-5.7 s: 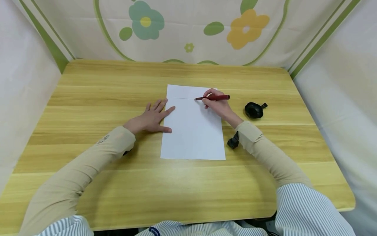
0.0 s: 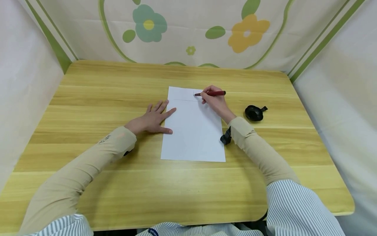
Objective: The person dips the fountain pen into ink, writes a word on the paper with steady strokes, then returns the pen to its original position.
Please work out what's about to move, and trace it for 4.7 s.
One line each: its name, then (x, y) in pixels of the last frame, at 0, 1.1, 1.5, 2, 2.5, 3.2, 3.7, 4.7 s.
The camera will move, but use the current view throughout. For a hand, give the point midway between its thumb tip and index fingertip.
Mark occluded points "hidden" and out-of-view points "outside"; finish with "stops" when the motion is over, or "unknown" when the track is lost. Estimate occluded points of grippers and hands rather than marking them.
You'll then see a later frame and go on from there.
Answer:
dark red fountain pen: hidden (210, 98) (210, 101) (210, 102) (209, 104) (208, 109) (207, 111) (206, 116)

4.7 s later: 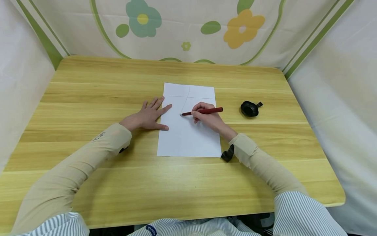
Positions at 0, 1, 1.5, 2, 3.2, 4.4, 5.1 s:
dark red fountain pen: (202, 112) (201, 115) (200, 117) (198, 119) (196, 124) (193, 130) (194, 126)
right hand: (192, 112) (191, 116) (190, 118) (188, 121) (186, 127) (183, 133) (184, 128)

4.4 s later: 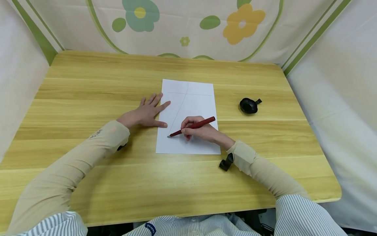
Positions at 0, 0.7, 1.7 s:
dark red fountain pen: (192, 127) (193, 124) (206, 90)
right hand: (182, 131) (183, 125) (196, 89)

